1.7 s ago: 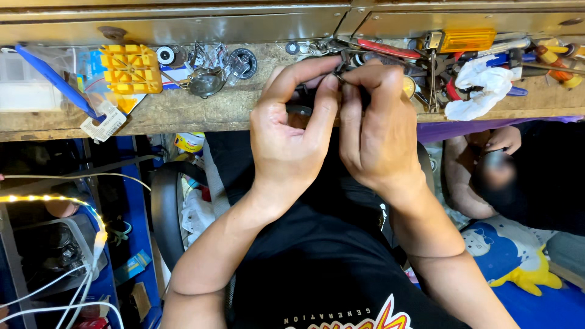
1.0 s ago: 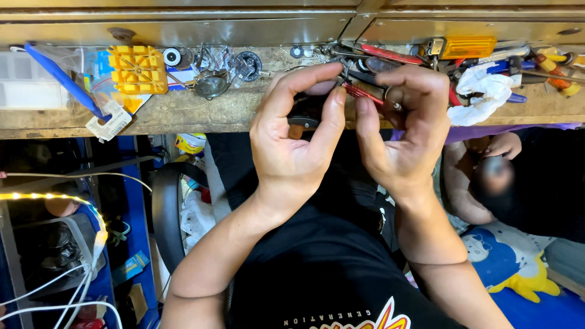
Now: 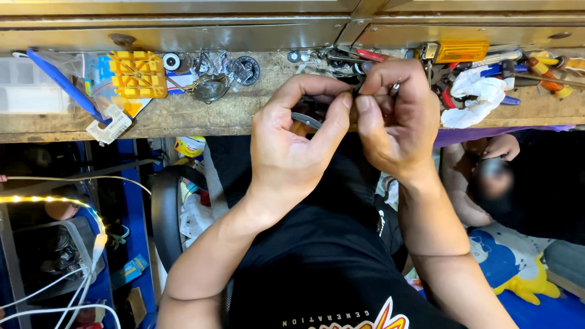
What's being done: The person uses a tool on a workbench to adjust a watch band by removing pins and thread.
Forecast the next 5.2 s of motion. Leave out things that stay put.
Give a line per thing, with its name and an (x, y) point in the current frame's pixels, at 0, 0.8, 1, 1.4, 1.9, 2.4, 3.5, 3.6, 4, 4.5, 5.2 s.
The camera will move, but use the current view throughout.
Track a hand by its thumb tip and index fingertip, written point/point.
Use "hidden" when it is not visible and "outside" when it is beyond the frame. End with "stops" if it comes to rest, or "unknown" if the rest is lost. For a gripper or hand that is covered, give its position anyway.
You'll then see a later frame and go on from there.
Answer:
metal link wristwatch: (336, 102) (359, 93) (361, 98) (354, 107) (353, 103) (360, 104) (353, 101) (341, 100) (311, 96) (318, 93) (336, 89)
thin silver precision screwdriver: (395, 89) (403, 87) hidden hidden hidden hidden hidden hidden (382, 87) (379, 84) (376, 80)
left hand: (344, 96)/(343, 92) (353, 125)/(360, 112) (343, 124)/(350, 113) (337, 126)/(344, 126) (350, 135)/(359, 132) (349, 144)/(364, 137) (351, 103)/(354, 88) (374, 129)/(351, 86) (339, 90)/(337, 93) (357, 104)/(344, 78) (329, 82)/(328, 91)
right hand: (364, 93)/(369, 89) (363, 103)/(361, 76) (404, 74)/(379, 71) (405, 86)/(402, 78) (371, 111)/(376, 100) (378, 106)/(379, 100) (375, 87)/(366, 92) (367, 88)/(360, 110) (362, 87)/(359, 88) (362, 88)/(353, 91) (362, 80)/(358, 85)

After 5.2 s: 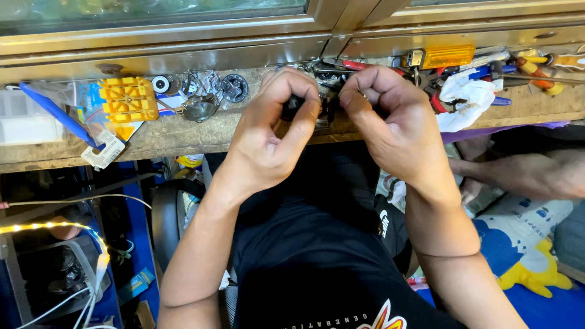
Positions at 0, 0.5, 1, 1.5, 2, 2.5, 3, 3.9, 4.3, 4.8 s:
metal link wristwatch: (320, 108) (315, 105) (324, 102) (321, 114) (322, 100) (312, 81) (306, 97) (306, 97) (307, 99) (304, 101)
left hand: (313, 101)/(312, 110) (327, 122)/(317, 93) (327, 111)/(331, 81) (334, 125)/(333, 96) (303, 100)/(322, 80) (302, 97)/(315, 81) (293, 109)/(297, 91) (287, 111)/(288, 93) (292, 105)/(291, 94) (295, 104)/(288, 96)
right hand: (348, 94)/(344, 99) (344, 91)/(342, 92) (350, 91)/(348, 98) (355, 91)/(357, 90) (336, 88)/(336, 75) (326, 90)/(324, 75) (322, 98)/(322, 91) (324, 100)/(327, 95) (324, 104)/(325, 98) (313, 101)/(316, 99)

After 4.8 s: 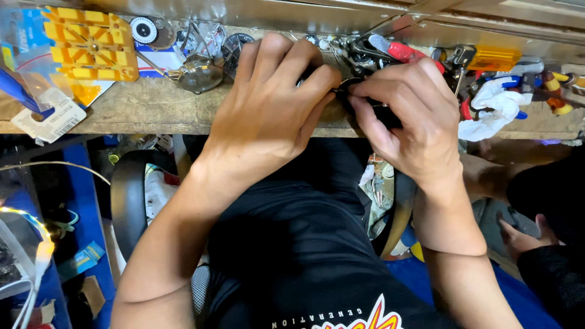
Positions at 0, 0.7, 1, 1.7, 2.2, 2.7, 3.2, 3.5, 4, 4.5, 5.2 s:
metal link wristwatch: (345, 89) (346, 98) (345, 91) (347, 86) (355, 88) (360, 80) (355, 78) (355, 86) (352, 82) (350, 83) (347, 85)
thin silver precision screwdriver: hidden (375, 89) (384, 73) (397, 67) (396, 71) (390, 70) hidden hidden hidden (381, 76) (380, 73)
left hand: (332, 90)/(325, 79) (315, 100)/(334, 87) (315, 99)/(323, 86) (320, 84)/(336, 71) (346, 70)/(334, 72) (341, 71)/(343, 71) (333, 72)/(334, 75) (340, 67)/(339, 71) (335, 68)/(335, 66) (329, 70)/(336, 66) (334, 67)/(335, 68)
right hand: (355, 90)/(359, 88) (358, 78)/(356, 75) (362, 70)/(359, 64) (373, 65)/(371, 63) (371, 69)/(372, 69) (361, 85)/(363, 57) (374, 68)/(366, 62) (357, 76)/(352, 66) (351, 73)/(350, 65) (366, 71)/(362, 66) (362, 75)/(368, 66)

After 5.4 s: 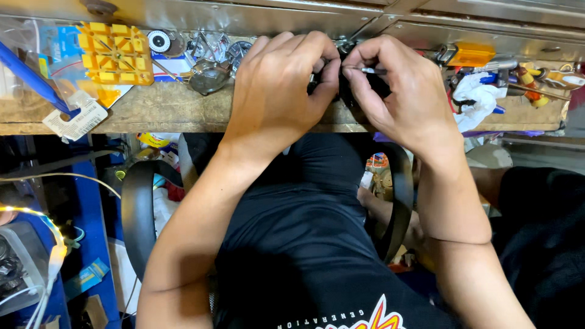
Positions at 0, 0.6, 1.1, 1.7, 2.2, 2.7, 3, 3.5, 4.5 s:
metal link wristwatch: (342, 82) (341, 83) (336, 65) (338, 66) (343, 61) (341, 62) (338, 64) (342, 69) (333, 64)
thin silver precision screwdriver: (369, 70) (369, 74) (373, 70) hidden hidden (387, 68) (383, 65) hidden hidden
slim black tweezers: hidden hidden (350, 71) (364, 62) (368, 58) (363, 54) (357, 60) (358, 71) (360, 76)
left hand: (331, 66)/(328, 66) (329, 67)/(331, 62) (328, 67)/(335, 48) (326, 59)/(334, 49) (331, 67)/(332, 46) (326, 58)/(335, 43) (324, 60)/(333, 41) (334, 59)/(357, 33) (317, 63)/(338, 50)
right hand: (350, 68)/(354, 63) (335, 108)/(349, 63) (357, 85)/(351, 61) (354, 61)/(349, 52) (363, 56)/(361, 48) (353, 65)/(362, 40) (344, 70)/(351, 45) (341, 74)/(339, 55) (344, 69)/(348, 65)

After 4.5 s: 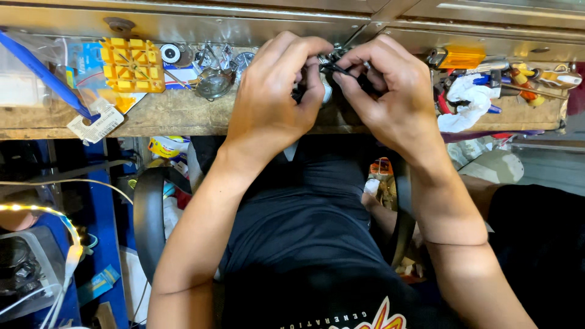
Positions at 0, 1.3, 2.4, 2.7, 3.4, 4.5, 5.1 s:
metal link wristwatch: (325, 67) (329, 67) (329, 55) (331, 64) (311, 70) (298, 90) (321, 71)
thin silver precision screwdriver: hidden (372, 64) (379, 70) (381, 72) (470, 53) hidden (374, 80)
slim black tweezers: (353, 78) (356, 73) (354, 55) (348, 54) (430, 22) hidden hidden
left hand: (311, 66)/(329, 54) (327, 71)/(326, 74) (317, 50)/(318, 49) (318, 55)/(321, 52) (318, 74)/(324, 53) (296, 104)/(284, 86) (306, 96)/(294, 80)
right hand: (338, 72)/(340, 68) (334, 74)/(342, 67) (343, 72)/(358, 50) (345, 65)/(351, 52) (449, 21)/(453, 15) (320, 83)/(314, 77) (356, 61)/(357, 49)

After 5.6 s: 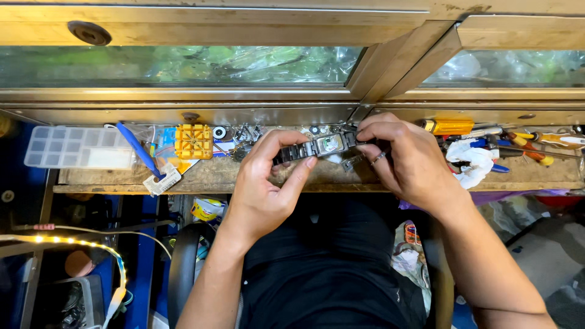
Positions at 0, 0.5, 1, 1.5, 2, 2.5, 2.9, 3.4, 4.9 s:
metal link wristwatch: (329, 144) (320, 159) (308, 165) (300, 162) (301, 162) (298, 160) stops
thin silver precision screwdriver: (378, 157) (381, 186) (347, 202) (325, 208) (322, 212) (346, 219) (386, 151) (348, 145) (329, 148)
left hand: (311, 154)/(306, 138) (305, 173)/(299, 148) (274, 174)/(288, 152) (282, 144)/(291, 143) (297, 164)/(291, 154) (301, 166)/(296, 157) (301, 166)/(298, 156) (299, 165)/(298, 156) (300, 166)/(303, 145)
right hand: (362, 142)/(364, 132) (357, 180)/(355, 155) (332, 192)/(332, 172) (312, 192)/(325, 178) (310, 198)/(321, 182) (327, 204)/(328, 185) (380, 165)/(377, 153) (339, 147)/(343, 116) (320, 151)/(328, 140)

